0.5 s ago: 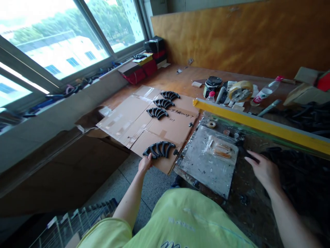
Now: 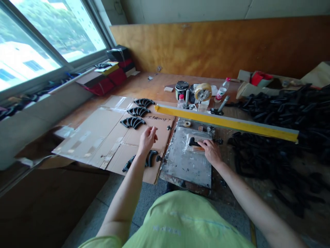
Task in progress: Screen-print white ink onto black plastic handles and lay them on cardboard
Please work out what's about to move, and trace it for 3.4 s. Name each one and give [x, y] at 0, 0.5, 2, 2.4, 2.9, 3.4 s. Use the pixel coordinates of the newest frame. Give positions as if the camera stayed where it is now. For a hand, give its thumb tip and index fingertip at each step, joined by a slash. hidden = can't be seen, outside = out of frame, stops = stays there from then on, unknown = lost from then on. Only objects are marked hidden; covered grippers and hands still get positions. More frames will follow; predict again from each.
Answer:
screen-printing frame with green mesh: [211, 119] [200, 146] [200, 146] [207, 122] stops
bunch of curved black handles: [141, 161] [141, 161] [141, 161] [141, 161] [138, 161] [130, 160]
curved black plastic handle: hidden hidden [218, 113] [198, 143] [143, 174] [125, 174]
left hand: [156, 127]/[158, 130] [165, 128]/[173, 132] [166, 128]/[171, 130] [173, 124]/[176, 124] [139, 169]/[145, 172] [127, 169]/[131, 177]
right hand: [205, 147]/[197, 143] [223, 140]/[218, 139] [217, 117]/[217, 112] [204, 146]/[202, 144] [155, 168]/[151, 164] [141, 164]/[144, 161]

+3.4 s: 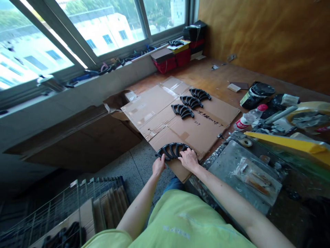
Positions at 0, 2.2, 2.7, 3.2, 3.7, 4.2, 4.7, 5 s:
screen-printing frame with green mesh: [291, 139] [291, 139] [291, 139] [291, 139] [291, 139] [327, 183] [271, 197] [244, 190]
small wooden squeegee: [301, 147] [301, 147] [301, 147] [301, 147] [301, 147] [301, 147] [301, 147] [284, 156]
bunch of curved black handles: [173, 150] [173, 121] stops
curved black plastic handle: hidden hidden hidden outside [256, 178] [255, 176] [216, 166] [195, 161]
right hand: [179, 158]/[181, 156] outside outside outside [260, 184]/[256, 178] [264, 188]/[255, 175] outside/[317, 199] [286, 164]/[292, 154]

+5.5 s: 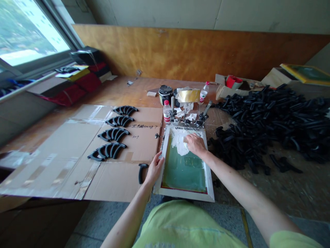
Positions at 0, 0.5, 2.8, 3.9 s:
small wooden squeegee: [186, 140] [186, 150] [188, 123] [185, 135]
left hand: [163, 158]/[162, 152] [164, 158]/[161, 152] [157, 146]/[163, 146] [163, 159]/[160, 152]
right hand: [190, 142]/[187, 143] [190, 151]/[186, 151] [209, 141]/[205, 141] [185, 142]/[182, 137]

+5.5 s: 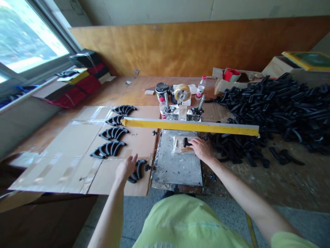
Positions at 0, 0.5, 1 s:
screen-printing frame with green mesh: [187, 125] [183, 153] [182, 157]
small wooden squeegee: [183, 113] [183, 113] [178, 142]

